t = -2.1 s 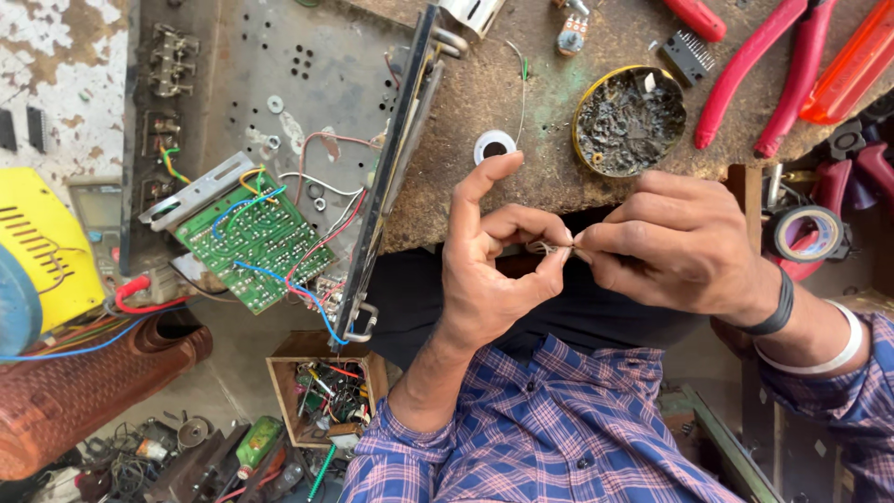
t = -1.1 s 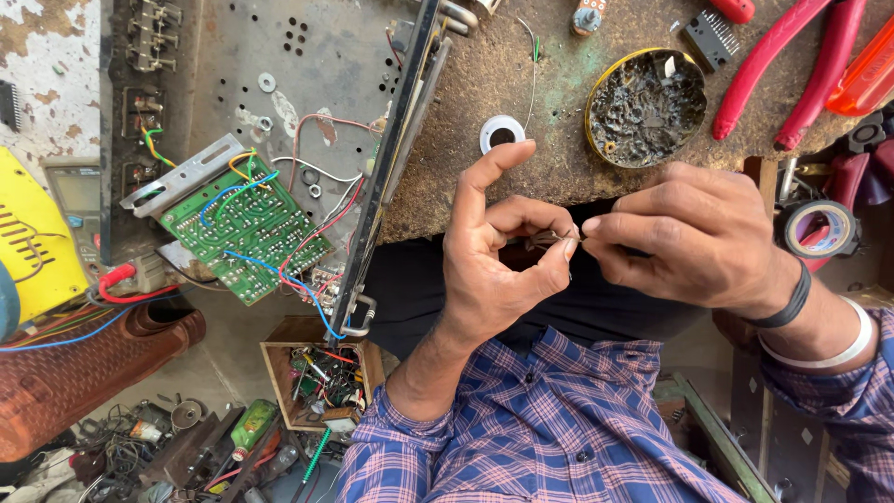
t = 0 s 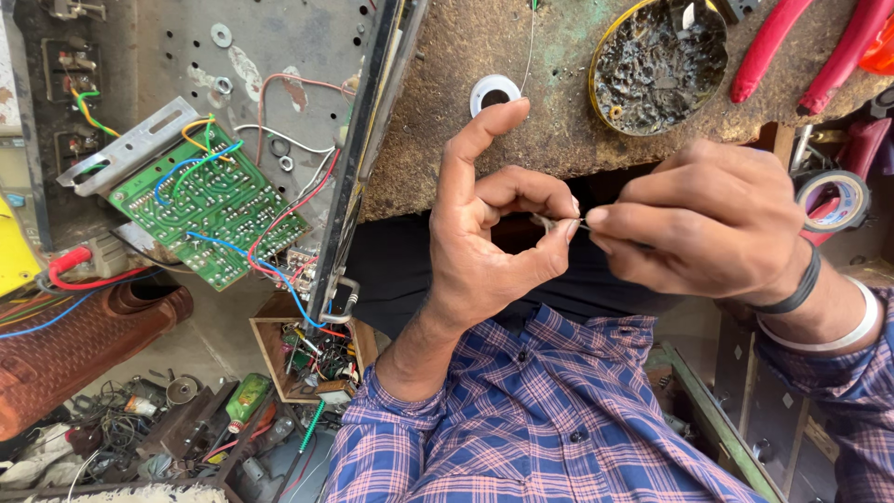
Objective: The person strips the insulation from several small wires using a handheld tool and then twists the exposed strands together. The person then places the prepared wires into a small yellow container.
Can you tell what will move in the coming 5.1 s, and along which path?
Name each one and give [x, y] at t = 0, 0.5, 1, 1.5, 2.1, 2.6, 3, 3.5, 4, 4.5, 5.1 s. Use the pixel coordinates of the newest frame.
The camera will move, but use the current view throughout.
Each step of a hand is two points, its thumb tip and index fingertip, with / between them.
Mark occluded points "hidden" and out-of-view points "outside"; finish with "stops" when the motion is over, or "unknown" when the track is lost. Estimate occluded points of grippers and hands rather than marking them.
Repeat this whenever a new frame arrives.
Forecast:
left hand: [569, 225]/[511, 122] [574, 228]/[524, 123] [574, 229]/[526, 126] [574, 231]/[528, 128] [573, 230]/[528, 129] [573, 229]/[528, 126] [571, 230]/[523, 125] [577, 230]/[529, 127] [572, 229]/[529, 125] [569, 227]/[524, 126] [572, 237]/[540, 134]
right hand: [604, 217]/[611, 206] [604, 206]/[620, 194] [637, 183]/[648, 167] [596, 224]/[622, 189] [595, 224]/[616, 191] [594, 220]/[609, 194] [594, 226]/[607, 199] [595, 220]/[606, 200] [595, 234]/[611, 191] [596, 224]/[615, 203] [610, 225]/[680, 174]

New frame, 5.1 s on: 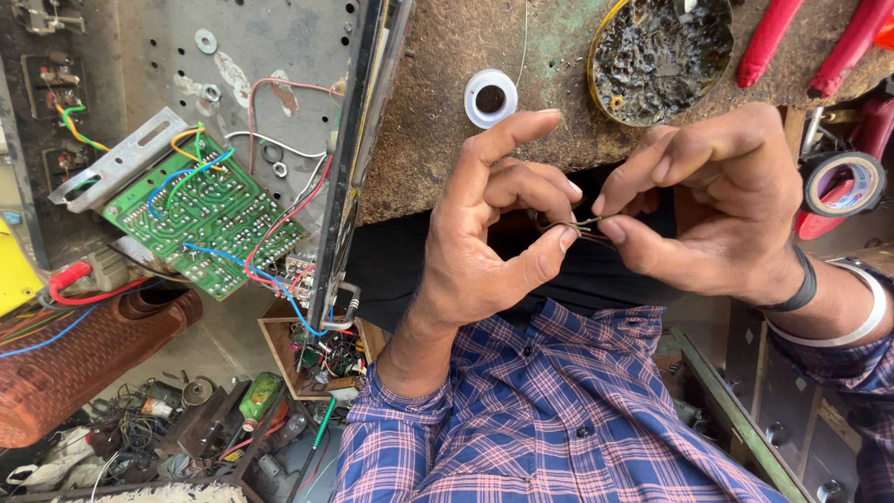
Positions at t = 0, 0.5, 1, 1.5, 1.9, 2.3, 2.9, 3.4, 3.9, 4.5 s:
small bundle of thin wires: [576, 226] [574, 228] [576, 219] [569, 234] [569, 233] [566, 231] [555, 230] [569, 226] [563, 220] [578, 225]
left hand: [571, 234]/[536, 129] [560, 217]/[536, 125] [569, 217]/[538, 120] [570, 236]/[537, 121] [570, 239]/[536, 120] [568, 234]/[538, 132] [567, 227]/[525, 152] [561, 226]/[516, 147] [567, 223]/[525, 147] [575, 233]/[529, 129]
right hand: [611, 220]/[682, 166] [618, 214]/[699, 157] [603, 217]/[676, 166] [587, 240]/[647, 212] [588, 236]/[662, 220] [583, 230]/[640, 247] [594, 244]/[624, 249] [585, 215]/[614, 191] [588, 224]/[588, 212] [601, 189]/[611, 192]

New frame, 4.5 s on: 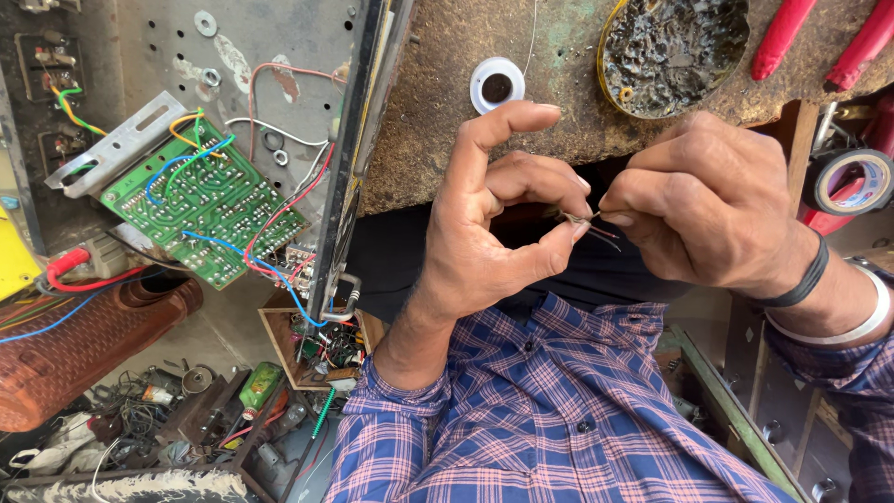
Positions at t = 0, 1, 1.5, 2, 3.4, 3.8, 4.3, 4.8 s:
small bundle of thin wires: [584, 222] [575, 224] [580, 233] [581, 229] [591, 222] [600, 202] [602, 196] [594, 193]
left hand: [581, 230]/[536, 122] [577, 235]/[539, 114] [577, 241]/[548, 119] [577, 244]/[548, 123] [581, 229]/[543, 121] [581, 209]/[575, 178] [580, 208]/[583, 186] [554, 182]/[554, 167]
right hand: [609, 185]/[619, 188] [606, 192]/[605, 192] [605, 221]/[609, 207] [600, 243]/[606, 198] [607, 229]/[619, 209] [630, 214]/[636, 170] [620, 193]/[635, 172] [629, 180]/[639, 170]

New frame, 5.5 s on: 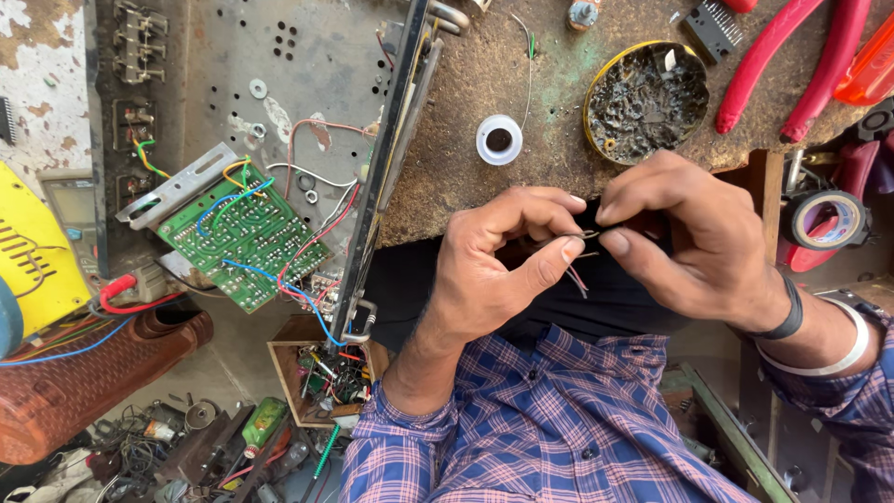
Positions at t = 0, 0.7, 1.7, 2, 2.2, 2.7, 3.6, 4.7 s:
small bundle of thin wires: [576, 254] [590, 253] [590, 253] [597, 244] [587, 238] [563, 228] stops
left hand: [572, 251]/[569, 234] [562, 255]/[560, 237] [573, 233]/[573, 221] [585, 238]/[580, 222] [582, 231]/[577, 218] [569, 225]/[569, 215] [568, 223]/[563, 220] [574, 234]/[564, 221]
right hand: [606, 237]/[623, 213] [599, 267]/[659, 251] [618, 256]/[661, 248] [614, 242]/[651, 244] [603, 229]/[640, 224] [609, 223]/[643, 212] [585, 223]/[595, 205] [595, 226]/[606, 211]

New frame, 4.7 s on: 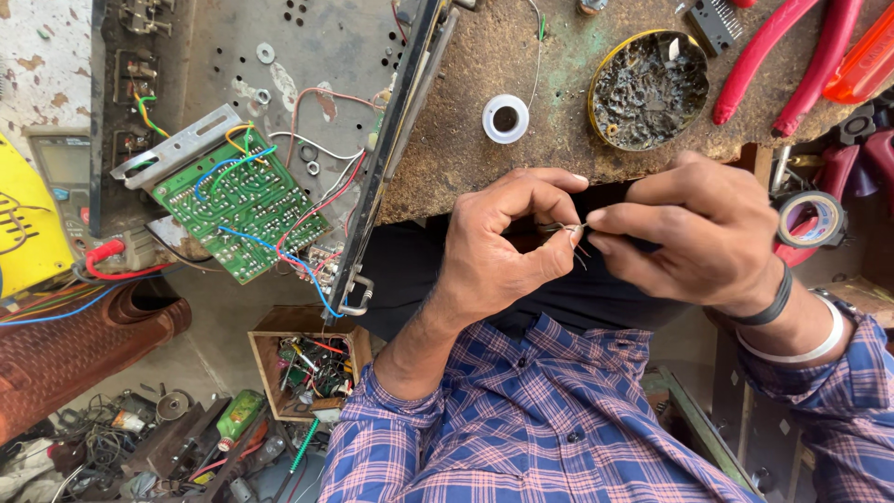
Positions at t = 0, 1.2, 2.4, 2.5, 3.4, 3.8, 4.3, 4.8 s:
small bundle of thin wires: [571, 231] [588, 230] [596, 239] [600, 242] [598, 230] [597, 234] [591, 237] [592, 228]
left hand: [576, 235]/[567, 221] [582, 241]/[576, 219] [591, 252]/[579, 234] [595, 255]/[582, 236] [584, 236]/[573, 226] [592, 244]/[577, 231] [587, 247]/[576, 227] [585, 242]/[578, 220]
right hand: [597, 227]/[610, 213] [595, 247]/[610, 199] [613, 240]/[621, 227] [616, 241]/[623, 229] [635, 215]/[642, 200] [616, 220]/[615, 208] [613, 225]/[610, 212] [599, 244]/[608, 200]

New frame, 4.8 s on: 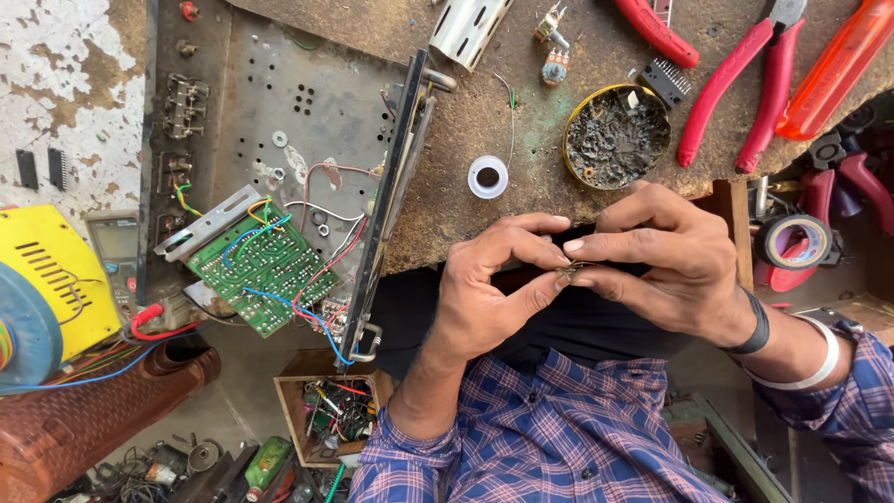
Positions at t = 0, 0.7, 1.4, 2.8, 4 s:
left hand: [567, 280]/[558, 261] [572, 282]/[562, 264] [574, 271]/[572, 250] [575, 269]/[565, 262] [566, 266]/[562, 249]
right hand: [580, 281]/[582, 243] [581, 279]/[582, 251] [596, 267]/[609, 251] [601, 248]/[604, 233] [585, 266]/[598, 242]

